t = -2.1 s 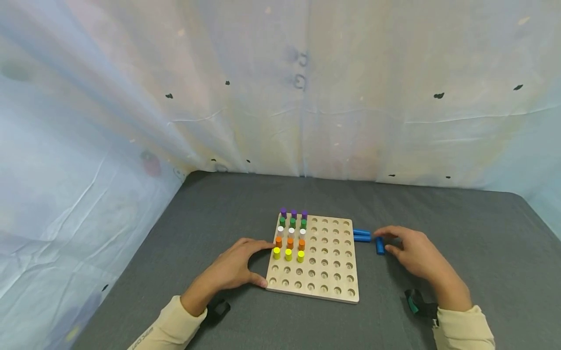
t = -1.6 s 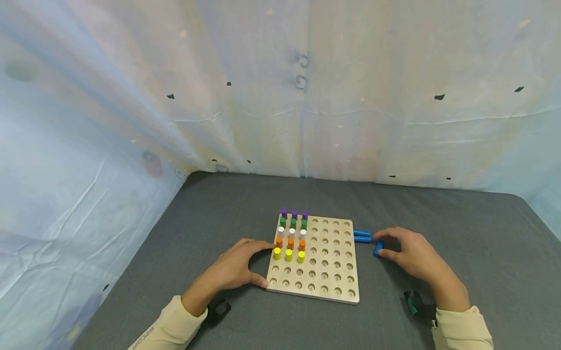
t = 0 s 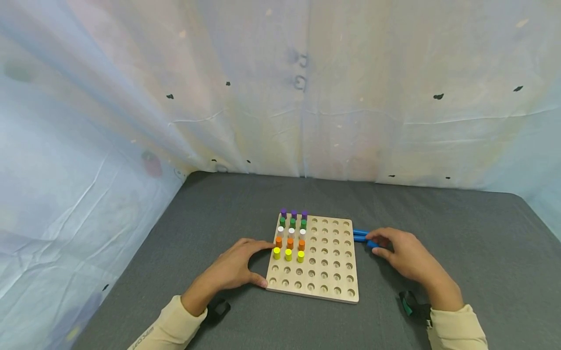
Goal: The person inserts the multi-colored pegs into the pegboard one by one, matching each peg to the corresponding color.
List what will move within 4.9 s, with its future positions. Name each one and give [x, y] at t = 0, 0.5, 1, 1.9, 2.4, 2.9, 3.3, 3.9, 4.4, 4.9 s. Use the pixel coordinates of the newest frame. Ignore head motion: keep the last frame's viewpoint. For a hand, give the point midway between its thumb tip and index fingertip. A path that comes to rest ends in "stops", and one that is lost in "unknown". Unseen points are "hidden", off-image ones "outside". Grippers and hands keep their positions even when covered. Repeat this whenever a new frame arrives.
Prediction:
blue cylindrical peg: [373, 245] [372, 243] [372, 244] [330, 244] [305, 250] [278, 261] [273, 265] stops
right hand: [367, 247] [368, 247] [367, 246] [325, 246] [300, 252] [273, 264] [267, 267] [267, 266] [296, 256] [350, 239]

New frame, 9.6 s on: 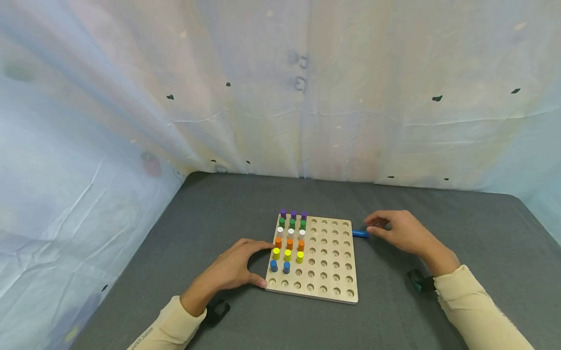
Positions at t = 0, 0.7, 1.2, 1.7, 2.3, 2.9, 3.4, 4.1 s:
blue cylindrical peg: [360, 233] [359, 234] [361, 234] [359, 232] [358, 226] [356, 227] [328, 245] hidden
right hand: [363, 229] [357, 231] [352, 235] [354, 232] [352, 229] [350, 228] [322, 247] unknown

